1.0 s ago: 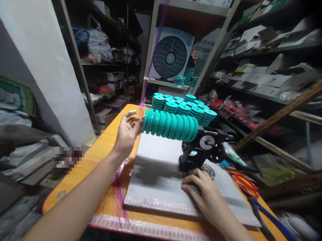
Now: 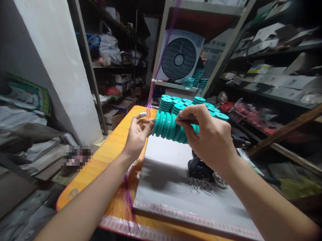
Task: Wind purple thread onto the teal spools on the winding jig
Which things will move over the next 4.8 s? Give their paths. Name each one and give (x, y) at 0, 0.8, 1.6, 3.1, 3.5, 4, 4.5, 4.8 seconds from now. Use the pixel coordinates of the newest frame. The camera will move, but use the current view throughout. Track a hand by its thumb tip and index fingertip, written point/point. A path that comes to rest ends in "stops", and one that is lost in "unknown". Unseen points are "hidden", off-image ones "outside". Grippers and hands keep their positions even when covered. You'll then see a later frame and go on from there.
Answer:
small metal pin: hidden hidden hidden hidden (198, 195) (205, 162) (191, 124) (190, 123)
right hand: (183, 120)/(181, 119) (196, 183)/(196, 185) (207, 168)/(202, 167) (204, 186)/(204, 189) (200, 190)/(200, 194) (213, 166)/(208, 167) (203, 128)/(191, 127) (203, 127)/(191, 127)

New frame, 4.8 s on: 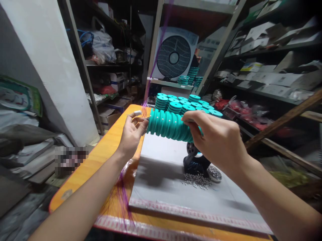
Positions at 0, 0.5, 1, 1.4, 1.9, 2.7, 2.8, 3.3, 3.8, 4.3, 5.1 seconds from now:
small metal pin: hidden hidden (182, 182) (194, 150) (190, 120) hidden hidden hidden hidden hidden hidden
small metal pin: hidden hidden hidden hidden hidden hidden hidden hidden hidden (188, 166) (198, 122)
right hand: (194, 123)/(183, 123) (192, 126)/(179, 128) (186, 182)/(183, 184) (202, 155)/(195, 153) (197, 122)/(194, 123) (194, 160)/(189, 160) (192, 177)/(191, 181) (185, 179)/(183, 179) (184, 176)/(180, 177) (197, 169)/(189, 167) (206, 124)/(199, 125)

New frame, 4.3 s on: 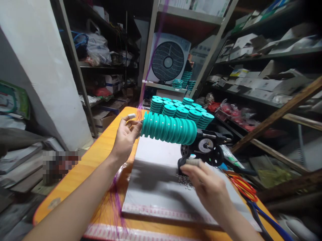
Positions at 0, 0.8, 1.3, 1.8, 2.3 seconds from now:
small metal pin: (181, 168) (189, 125) (185, 124) hidden hidden
right hand: (190, 170)/(182, 169) (197, 127)/(190, 127) (198, 140)/(187, 130) (183, 183)/(184, 184) (200, 166)/(194, 166)

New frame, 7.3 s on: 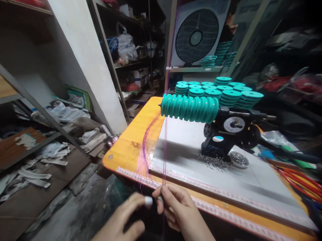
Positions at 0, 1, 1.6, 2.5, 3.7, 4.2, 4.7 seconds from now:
left hand: (144, 207)/(148, 197) (155, 163)/(150, 149) (158, 163)/(152, 149) (159, 164)/(152, 149) (155, 163)/(158, 161) (161, 168)/(160, 177) (161, 167)/(158, 177)
right hand: (162, 184)/(153, 195) (156, 185)/(149, 200) (156, 185)/(149, 200) (156, 185)/(150, 200) (156, 187)/(150, 202) stops

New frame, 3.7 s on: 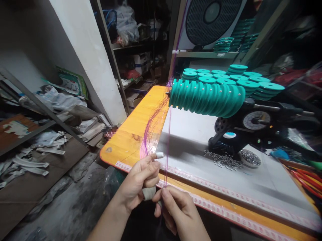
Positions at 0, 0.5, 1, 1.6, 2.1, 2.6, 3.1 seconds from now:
left hand: (160, 161)/(163, 158) (167, 167)/(165, 176) (167, 166)/(163, 176) (165, 168)/(160, 177) (164, 167)/(159, 177) (162, 166)/(158, 175) (152, 161)/(150, 172)

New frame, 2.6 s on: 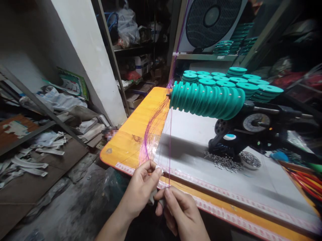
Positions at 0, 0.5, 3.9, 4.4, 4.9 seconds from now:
purple thread strands: (170, 147) (172, 147) (166, 146) (182, 141) (209, 132)
left hand: (162, 167)/(158, 176) (153, 162)/(151, 174) (70, 187)/(90, 180) (184, 164)/(190, 155) (230, 161)/(230, 185)
right hand: (163, 188)/(155, 205) (166, 189)/(157, 204) (165, 214)/(148, 221) unknown

